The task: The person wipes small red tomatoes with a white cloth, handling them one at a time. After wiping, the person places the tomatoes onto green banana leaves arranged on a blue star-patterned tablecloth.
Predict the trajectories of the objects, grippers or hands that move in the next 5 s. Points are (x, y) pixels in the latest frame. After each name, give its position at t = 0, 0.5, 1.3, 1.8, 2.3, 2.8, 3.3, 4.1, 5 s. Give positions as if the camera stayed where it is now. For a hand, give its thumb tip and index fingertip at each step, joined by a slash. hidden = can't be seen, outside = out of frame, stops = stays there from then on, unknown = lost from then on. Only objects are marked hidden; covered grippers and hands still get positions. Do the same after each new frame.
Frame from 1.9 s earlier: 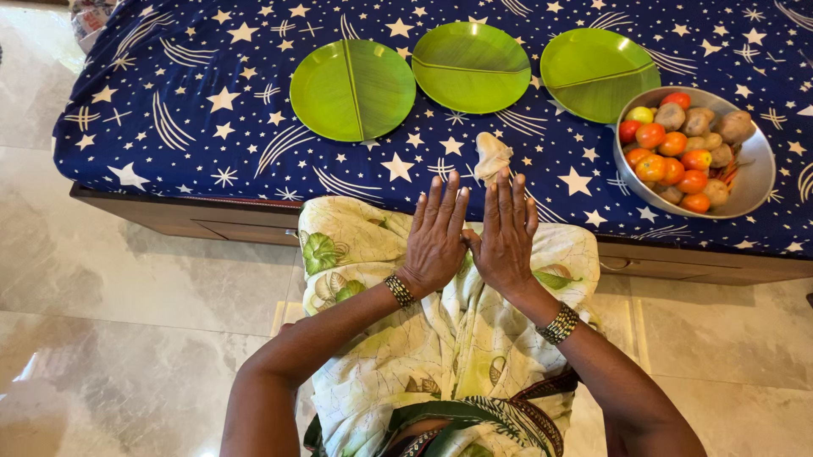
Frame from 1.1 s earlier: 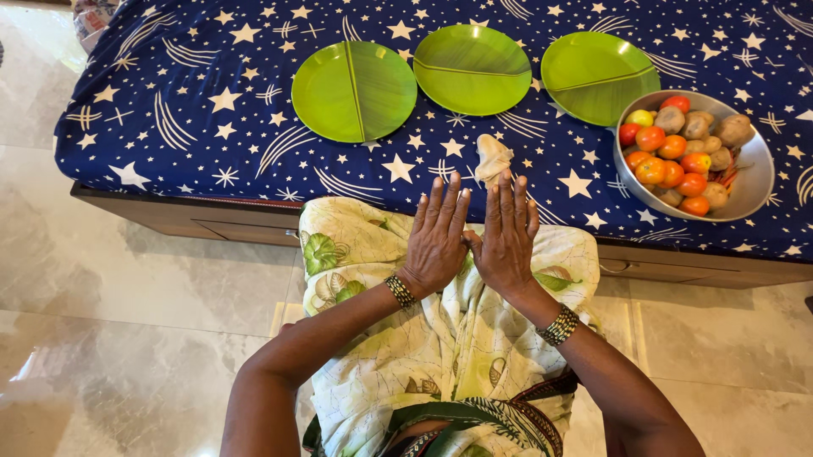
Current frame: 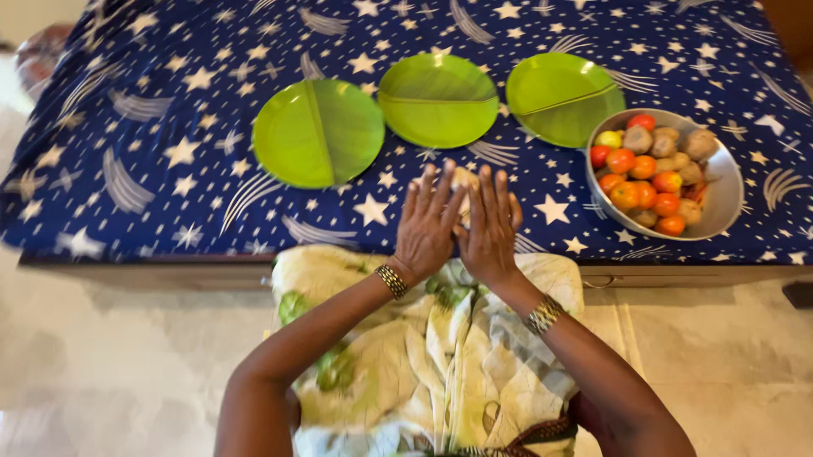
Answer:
white cloth: (465, 185) (465, 185) (471, 167) (654, 170) (626, 159) (467, 189) (442, 154) (432, 158) (433, 159)
small orange-red tomato: (644, 194) (644, 194) (644, 194) (623, 175) (604, 158) (456, 170) hidden hidden hidden
left hand: (452, 221)/(462, 181) (447, 170)/(461, 148) (434, 159)/(449, 130) (430, 155)/(442, 126) (440, 164)/(448, 130) (454, 185)/(457, 148) (443, 187)/(436, 159) (443, 185)/(435, 171) (437, 182)/(433, 162)
right hand: (456, 220)/(474, 183) (456, 173)/(466, 139) (481, 183)/(482, 146) (635, 171)/(660, 159) (604, 158)/(628, 150) (471, 181)/(471, 168) (439, 164)/(443, 148) (435, 170)/(435, 157) (436, 175)/(437, 160)

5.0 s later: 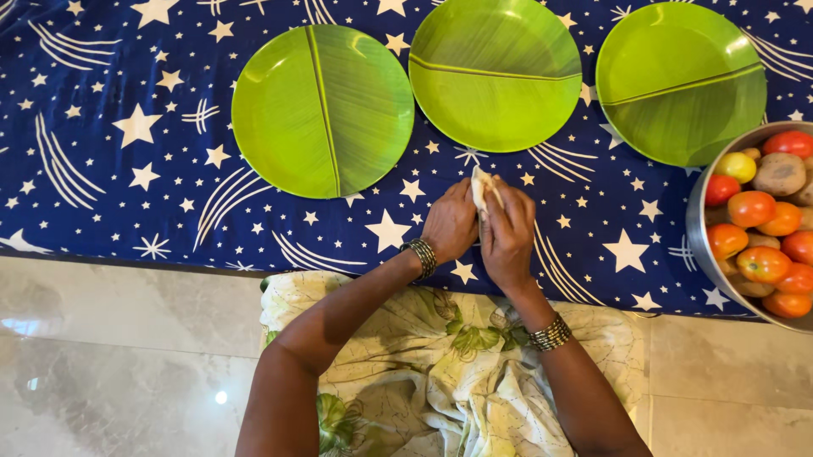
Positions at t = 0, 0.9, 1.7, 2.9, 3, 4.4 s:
white cloth: (483, 190) (489, 188) (504, 195) (492, 187) (501, 194) (499, 192)
right hand: (484, 212)/(488, 193) (489, 207)/(490, 188) (512, 196)/(511, 176) (495, 209)/(494, 191) (507, 198)/(505, 181) (503, 194)/(502, 177)

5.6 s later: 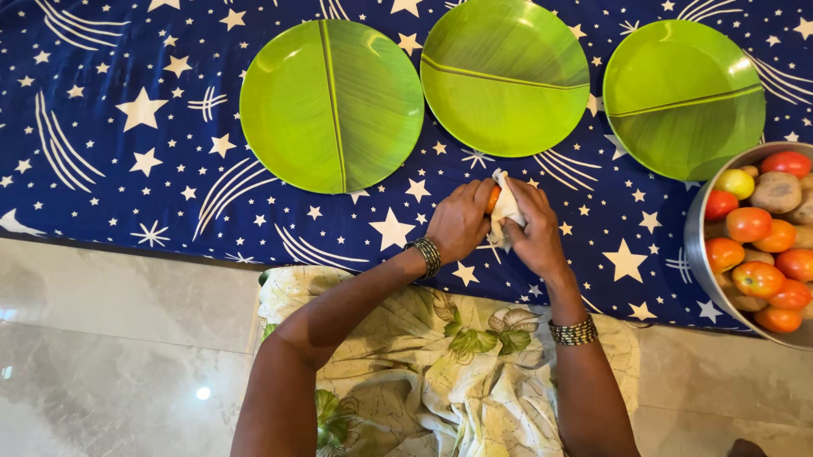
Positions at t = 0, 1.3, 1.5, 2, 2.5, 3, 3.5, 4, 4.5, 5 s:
white cloth: (504, 207) (508, 200) (518, 198) (515, 195) (511, 194) (518, 191) (514, 192) stops
left hand: (484, 217)/(491, 181) (497, 219)/(492, 181) (498, 219)/(491, 178) (495, 210)/(486, 170) (494, 213)/(485, 174) (497, 213)/(496, 176) (489, 207)/(483, 171) (495, 215)/(487, 182) (495, 213)/(498, 173) (491, 212)/(501, 167)
right hand: (503, 222)/(505, 178) (515, 208)/(509, 189) (517, 203)/(514, 181) (519, 204)/(514, 179) (515, 205)/(509, 177) (528, 208)/(520, 176) stops

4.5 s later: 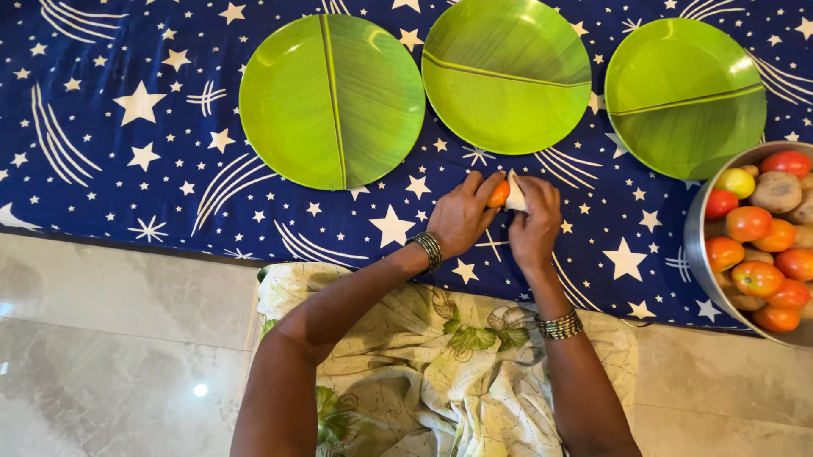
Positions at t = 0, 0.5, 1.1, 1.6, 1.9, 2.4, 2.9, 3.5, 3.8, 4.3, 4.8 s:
white cloth: (516, 193) (512, 195) (498, 200) (501, 197) (507, 202) (498, 200) (520, 197) (491, 196) (498, 193) (500, 188) (510, 195)
left hand: (496, 212)/(499, 171) (491, 210)/(502, 166) (493, 220)/(488, 183) (493, 211)/(492, 169) (494, 206)/(485, 184) (492, 214)/(495, 164) (499, 212)/(496, 172) (481, 210)/(487, 171) (490, 212)/(489, 171) (488, 206)/(482, 165) (490, 211)/(498, 171)
right hand: (523, 210)/(515, 176) (523, 207)/(516, 179) (510, 214)/(499, 189) (510, 202)/(502, 182) (515, 211)/(501, 196) (507, 208)/(501, 189) (522, 203)/(517, 181) (495, 212)/(494, 180) (497, 200)/(497, 177) (498, 202)/(496, 175) (510, 191)/(506, 175)

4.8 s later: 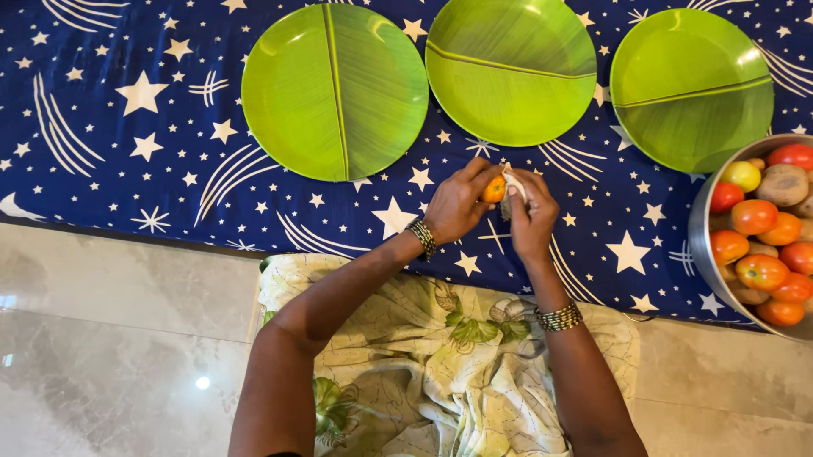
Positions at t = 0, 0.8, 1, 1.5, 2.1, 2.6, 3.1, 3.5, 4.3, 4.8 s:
white cloth: (513, 189) (514, 186) (496, 180) (505, 178) (506, 179) (506, 190) (501, 186) (499, 180) (498, 173) (501, 173)
small orange-red tomato: (493, 189) (493, 187) (493, 184) (492, 176) (489, 161) (493, 177) (482, 183) (482, 180) (483, 171) (486, 178)
left hand: (493, 205)/(501, 165) (491, 203)/(500, 165) (480, 202)/(491, 164) (488, 195)/(497, 152) (495, 177)/(486, 138) (494, 191)/(495, 158) (489, 196)/(485, 171) (486, 197)/(487, 162) (485, 187)/(487, 154) (492, 198)/(489, 161)
right hand: (513, 186)/(509, 169) (512, 183)/(507, 168) (492, 200)/(489, 178) (502, 185)/(503, 163) (506, 181)/(512, 159) (508, 185)/(507, 164) (497, 185)/(493, 163) (496, 193)/(500, 172) (488, 177)/(496, 152) (503, 177)/(497, 158)

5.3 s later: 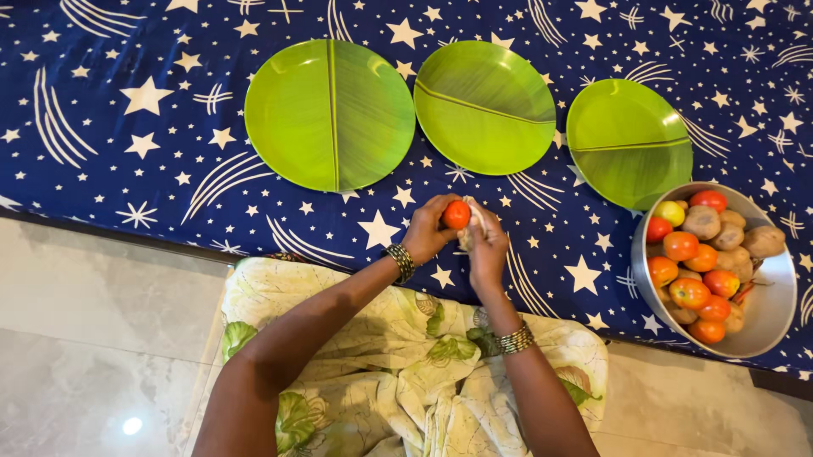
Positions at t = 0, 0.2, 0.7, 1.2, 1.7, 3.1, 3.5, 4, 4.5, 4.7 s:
white cloth: (474, 220) (468, 206) (468, 209) (469, 220) (472, 220) (475, 219) (502, 211) (496, 242) (493, 264) (494, 253)
small orange-red tomato: (456, 215) (454, 211) (457, 205) (453, 204) (458, 208) (444, 191) (446, 196) (444, 226) (446, 259) (455, 258)
left hand: (460, 232)/(460, 198) (451, 226)/(458, 191) (457, 224)/(462, 188) (456, 201)/(462, 201) (453, 196)/(463, 198) (444, 186)/(446, 176) (445, 191)/(449, 179) (442, 231)/(447, 208) (445, 266)/(447, 240) (459, 271)/(455, 237)
right hand: (472, 216)/(471, 199) (464, 226)/(463, 206) (470, 230)/(468, 204) (474, 220)/(471, 205) (481, 211)/(479, 201) (491, 224)/(478, 209) (510, 212)/(509, 189) (498, 256)/(502, 228) (502, 266)/(510, 244) (491, 259)/(525, 232)

